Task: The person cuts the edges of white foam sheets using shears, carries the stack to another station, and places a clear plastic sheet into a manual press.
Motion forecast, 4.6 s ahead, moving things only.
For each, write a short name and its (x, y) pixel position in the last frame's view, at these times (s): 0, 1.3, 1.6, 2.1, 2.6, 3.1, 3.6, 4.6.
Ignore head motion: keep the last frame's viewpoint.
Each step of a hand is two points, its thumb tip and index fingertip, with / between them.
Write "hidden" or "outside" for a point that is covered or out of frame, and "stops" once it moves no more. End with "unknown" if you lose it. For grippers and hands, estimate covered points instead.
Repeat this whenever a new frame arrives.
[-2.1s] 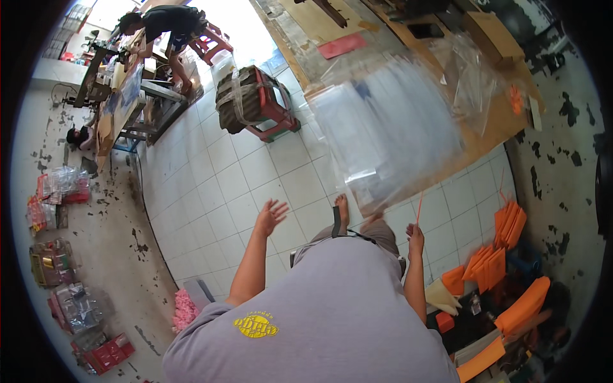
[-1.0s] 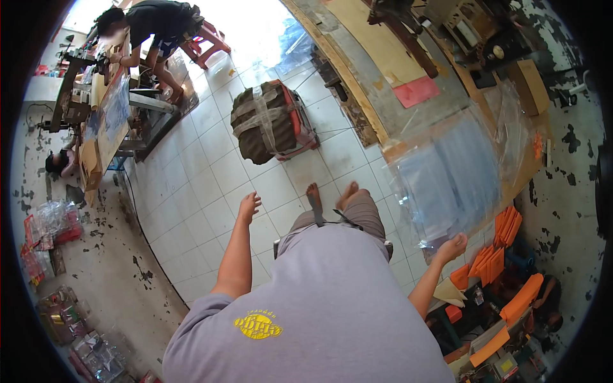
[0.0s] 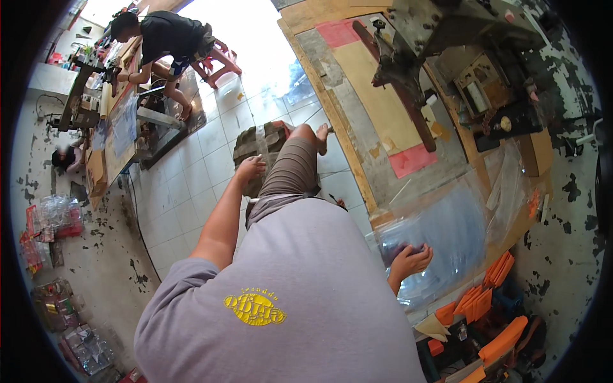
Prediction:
left hand: (260, 154)/(262, 158) (286, 126)/(292, 120) (295, 102)/(297, 113) (298, 105)/(299, 104) (298, 45)/(299, 39) (301, 48)/(306, 45) (297, 46)/(304, 44) (294, 46)/(304, 44)
right hand: (414, 246)/(426, 245) (366, 157)/(378, 160) (367, 157)/(379, 160) (370, 158)/(381, 161) (377, 165)/(379, 165) (481, 160)/(487, 161) (477, 149)/(488, 153) (483, 148)/(497, 162)

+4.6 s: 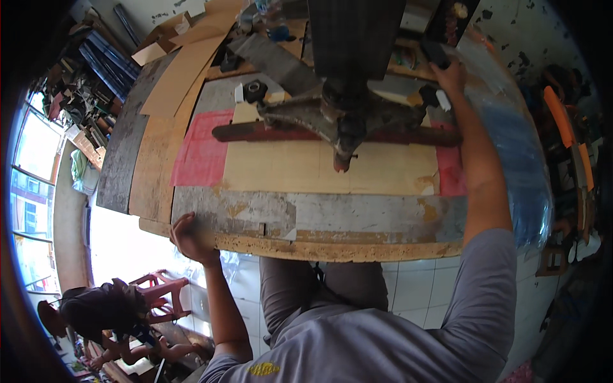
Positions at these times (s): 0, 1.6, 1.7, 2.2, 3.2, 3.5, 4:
left hand: (185, 239)/(191, 219) (186, 237)/(191, 218) (185, 239)/(191, 219) (170, 262)/(176, 230) outside outside (236, 261)/(212, 242)
right hand: (431, 63)/(449, 56) (440, 63)/(454, 53) (433, 62)/(451, 54) (470, 86)/(477, 79) (438, 253)/(460, 237) (475, 248)/(488, 233) (520, 202)/(526, 199)

